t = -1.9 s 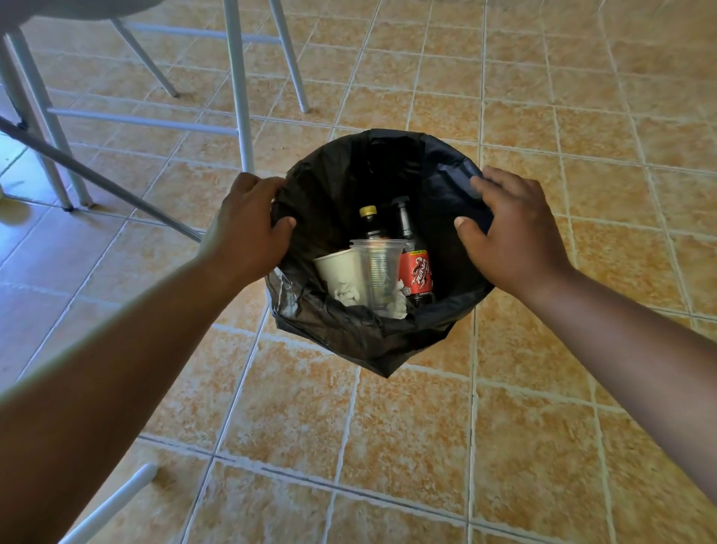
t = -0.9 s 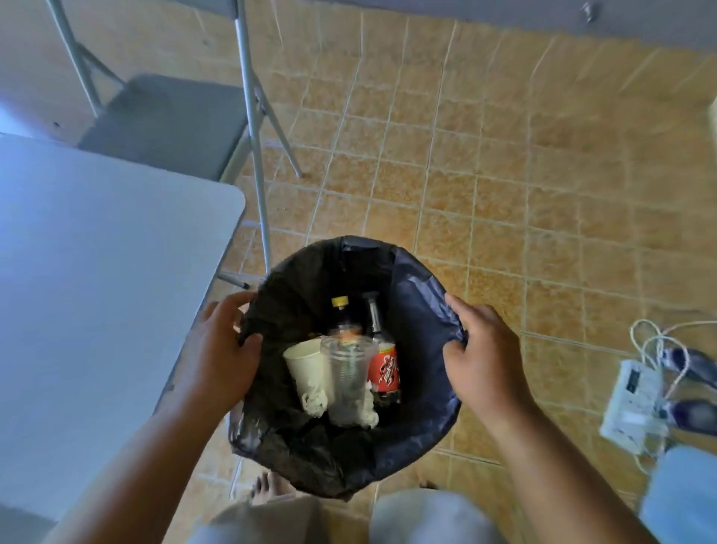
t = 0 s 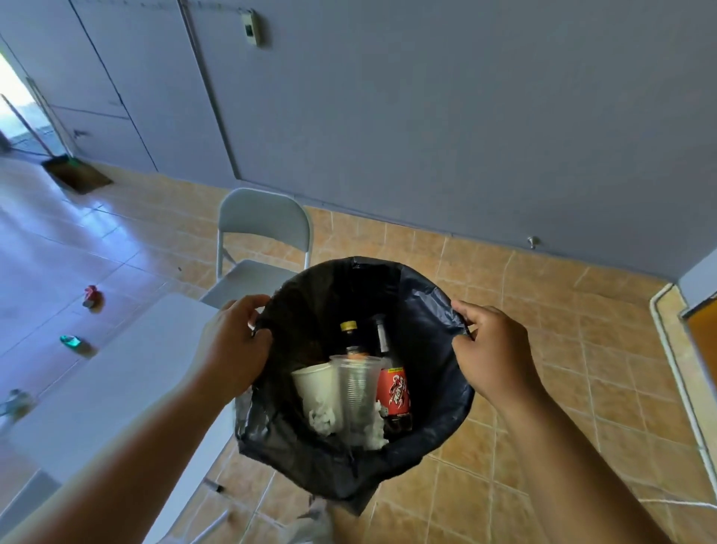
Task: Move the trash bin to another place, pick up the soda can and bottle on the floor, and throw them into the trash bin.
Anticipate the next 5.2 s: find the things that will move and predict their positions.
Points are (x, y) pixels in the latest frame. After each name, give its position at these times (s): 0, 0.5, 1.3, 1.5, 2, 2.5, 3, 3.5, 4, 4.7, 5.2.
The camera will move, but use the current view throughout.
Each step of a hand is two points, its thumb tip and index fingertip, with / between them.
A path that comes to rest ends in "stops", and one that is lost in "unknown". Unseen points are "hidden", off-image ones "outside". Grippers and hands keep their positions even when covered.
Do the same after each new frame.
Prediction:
trash bin with black liner: (356, 379) (359, 268) (369, 177) (363, 166) (332, 129) (302, 118) (248, 127) (182, 131) (125, 142) (67, 180) (103, 240)
left hand: (263, 328)/(274, 298) (291, 226)/(300, 206) (322, 150)/(326, 133) (319, 139)/(320, 126) (293, 105)/(296, 94) (270, 98)/(265, 91) (218, 111)/(209, 104) (151, 117)/(139, 111) (108, 131)/(92, 129) (55, 172)/(36, 173) (116, 235)/(99, 241)
right hand: (464, 335)/(454, 296) (436, 233)/(433, 207) (420, 138)/(414, 126) (407, 127)/(401, 116) (367, 94)/(361, 86) (323, 81)/(313, 75) (255, 87)/(244, 82) (182, 91)/(168, 88) (106, 105)/(89, 104) (33, 150)/(12, 150) (66, 222)/(51, 229)

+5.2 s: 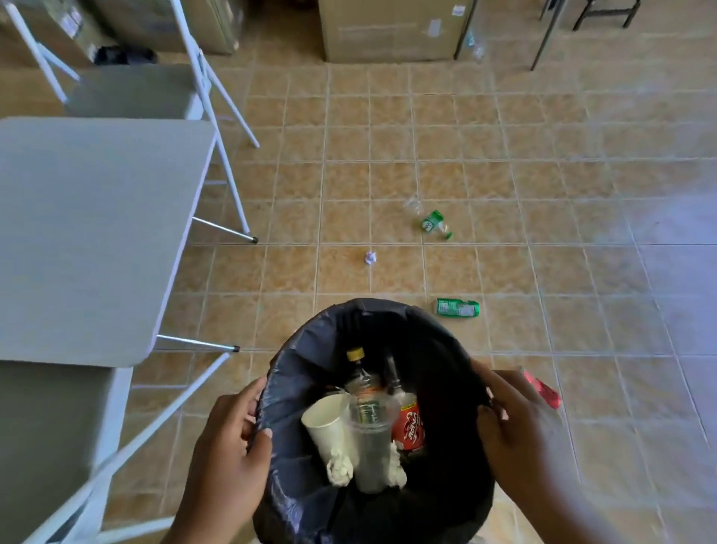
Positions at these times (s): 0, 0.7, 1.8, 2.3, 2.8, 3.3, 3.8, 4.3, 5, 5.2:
trash bin with black liner: (375, 426) (376, 295) (381, 287) stops
white disposable cup: (306, 346) (306, 346) (306, 346) (313, 345) (298, 269) (367, 288) stops
left hand: (264, 429)/(269, 375) (323, 309)/(321, 288) (318, 301)/(314, 286) (308, 351)/(309, 334) (307, 279)/(291, 265) (351, 288)/(340, 266) (344, 292)/(334, 270) (371, 300)/(349, 273) stops
right hand: (489, 420)/(473, 363) (423, 296)/(413, 276) (405, 289)/(413, 265) (406, 290)/(412, 266) (404, 290)/(411, 265) (405, 291)/(411, 266) (411, 293)/(416, 269) (431, 285)/(435, 269) (459, 318)/(458, 303) (460, 313)/(464, 298)

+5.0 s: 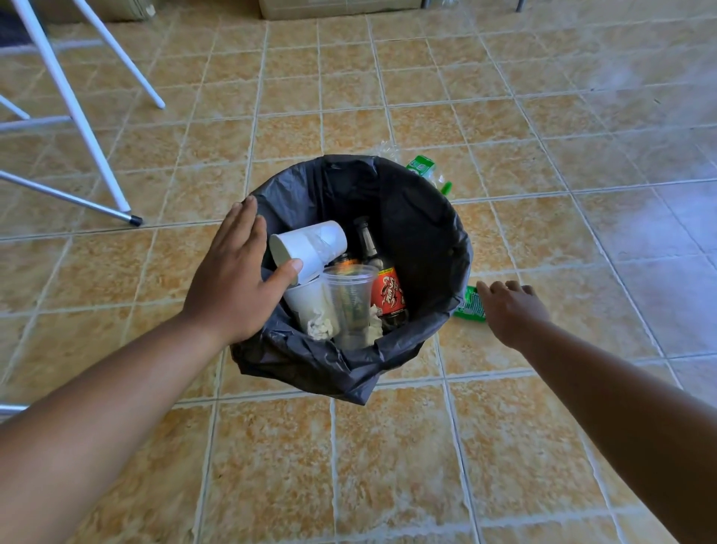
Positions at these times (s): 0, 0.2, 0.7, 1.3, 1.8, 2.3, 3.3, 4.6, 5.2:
trash bin with black liner: (353, 276) (353, 276) (353, 276) (353, 276) (353, 276) (392, 280) (538, 301) (538, 301) (528, 302)
white disposable cup: (308, 249) (308, 249) (308, 249) (308, 249) (308, 249) (353, 251) (484, 259) stops
green soda can: (473, 304) (482, 286) (362, 209) (348, 320) (354, 318) (399, 328) (507, 339) stops
crushed red soda can: hidden hidden (632, 419) (632, 419) (632, 419) (632, 419) (632, 419) (558, 282) (560, 278)
left hand: (297, 258)/(259, 206) (295, 254)/(261, 206) (284, 244)/(260, 207) (287, 247)/(259, 208) (292, 252)/(261, 209) (344, 258)/(313, 213) (484, 257)/(455, 208) (483, 256)/(457, 206) (483, 255)/(464, 201)
right hand: (491, 308)/(485, 283) (493, 297)/(496, 269) (386, 242)/(383, 176) (378, 309)/(360, 266) (457, 218)/(460, 185) (501, 268)/(492, 208) (628, 385)/(643, 350) (542, 309)/(567, 231) (620, 260)/(641, 223)

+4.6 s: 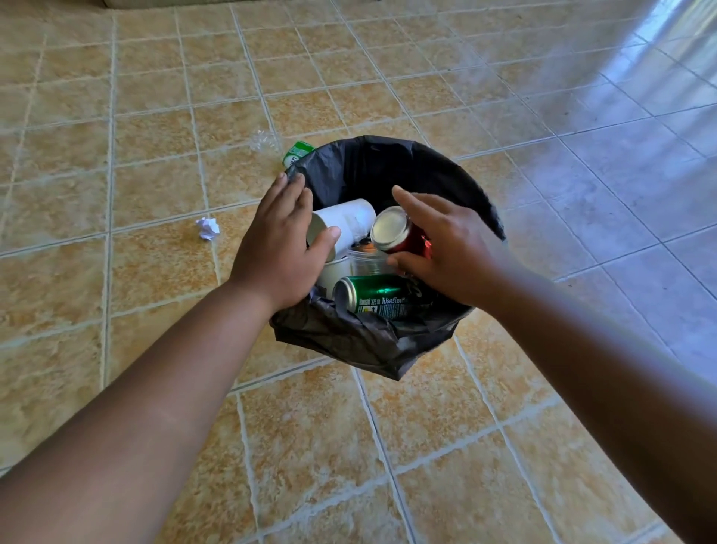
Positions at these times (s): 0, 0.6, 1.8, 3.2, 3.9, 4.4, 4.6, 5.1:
trash bin with black liner: (387, 256) (385, 258) (388, 163) (359, 161) (359, 161) (359, 161) (359, 161) (383, 149)
white disposable cup: (342, 225) (344, 225) (368, 131) (337, 128) (337, 128) (337, 128) (337, 128) (359, 115)
green soda can: (379, 297) (386, 300) (382, 199) (352, 183) (352, 183) (352, 183) (352, 183) (373, 173)
crushed red soda can: (406, 236) (410, 233) (421, 149) (389, 141) (389, 141) (389, 141) (389, 141) (410, 133)
crumpled white paper ball: (208, 228) (208, 228) (208, 228) (208, 228) (224, 156) (303, 123) (307, 142) (332, 145)
left hand: (332, 222)/(304, 178) (332, 220)/(307, 173) (356, 117)/(344, 79) (264, 83)/(261, 69) (232, 158)/(227, 154) (311, 128)/(315, 99) (304, 98)/(294, 65) (339, 91)/(329, 68)
right hand: (390, 261)/(398, 187) (447, 207)/(463, 174) (439, 143)/(466, 109) (404, 140)/(427, 102) (405, 138)/(423, 106) (406, 137)/(423, 106) (406, 137)/(424, 106) (428, 124)/(452, 92)

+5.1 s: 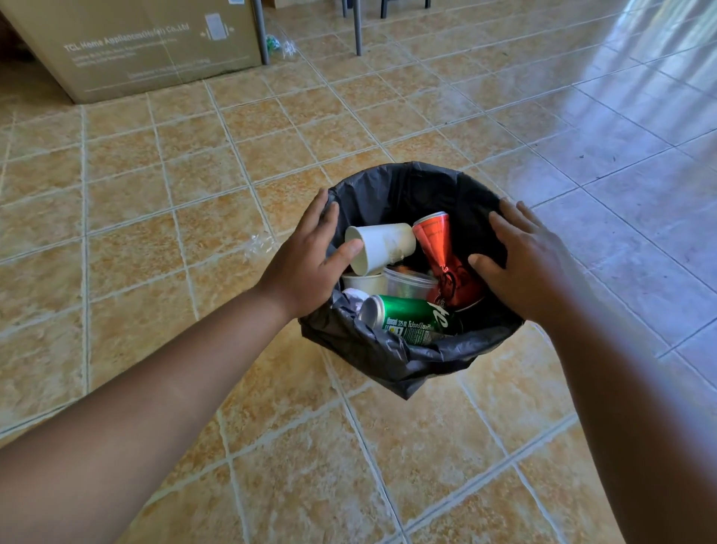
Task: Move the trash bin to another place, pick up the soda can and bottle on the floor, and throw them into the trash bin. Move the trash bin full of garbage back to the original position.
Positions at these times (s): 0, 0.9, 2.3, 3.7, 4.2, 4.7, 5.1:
trash bin with black liner: (412, 277) (418, 247) (418, 247) (419, 254) outside hidden hidden
white disposable cup: (380, 247) (393, 221) (393, 221) hidden outside hidden hidden
green soda can: (408, 317) (413, 284) (413, 284) (422, 299) hidden hidden hidden
crushed red soda can: (446, 260) (455, 237) (455, 237) (458, 240) outside hidden hidden
crumpled white paper ball: (354, 298) (364, 267) (364, 267) hidden hidden hidden hidden
clear plastic bottle with green label: (262, 246) (298, 257) (239, 137) (390, 236) outside hidden hidden
left hand: (359, 240)/(337, 199) (299, 224)/(297, 204) (245, 170)/(239, 158) (331, 231)/(328, 175) unknown
right hand: (471, 255)/(493, 208) (476, 230)/(503, 183) (477, 231)/(500, 188) (531, 242)/(530, 187) unknown

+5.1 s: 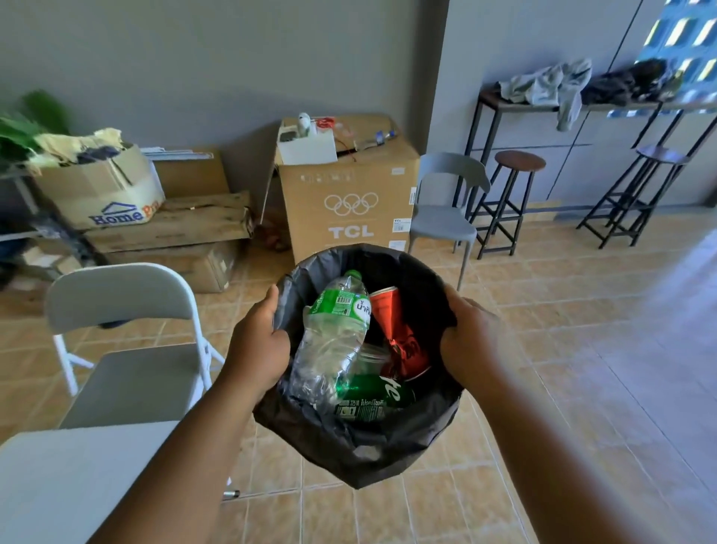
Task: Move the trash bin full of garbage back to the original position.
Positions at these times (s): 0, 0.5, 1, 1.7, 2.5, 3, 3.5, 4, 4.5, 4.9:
trash bin with black liner: (361, 363) (348, 290) (294, 250) (234, 185) (125, 167) (33, 177) outside outside outside outside
white disposable cup: hidden hidden (250, 233) hidden hidden hidden outside outside outside outside
green soda can: (372, 396) (359, 315) (308, 267) (247, 200) (143, 179) (56, 189) outside outside outside outside
crushed red soda can: (399, 334) (371, 261) (311, 224) (244, 166) (127, 147) (26, 156) outside outside outside outside
clear plastic bottle with green label: (330, 339) (322, 270) (270, 232) (213, 171) (101, 153) (2, 164) outside outside outside outside
left hand: (270, 330)/(270, 280) (271, 272)/(260, 235) (229, 239)/(215, 212) (181, 176)/(169, 159) (74, 160)/(52, 148) outside outside outside outside outside
right hand: (460, 326)/(446, 275) (414, 243)/(397, 209) (341, 201)/(324, 184) (265, 148)/(253, 134) (142, 127)/(124, 121) (41, 137)/(16, 130) outside outside outside outside

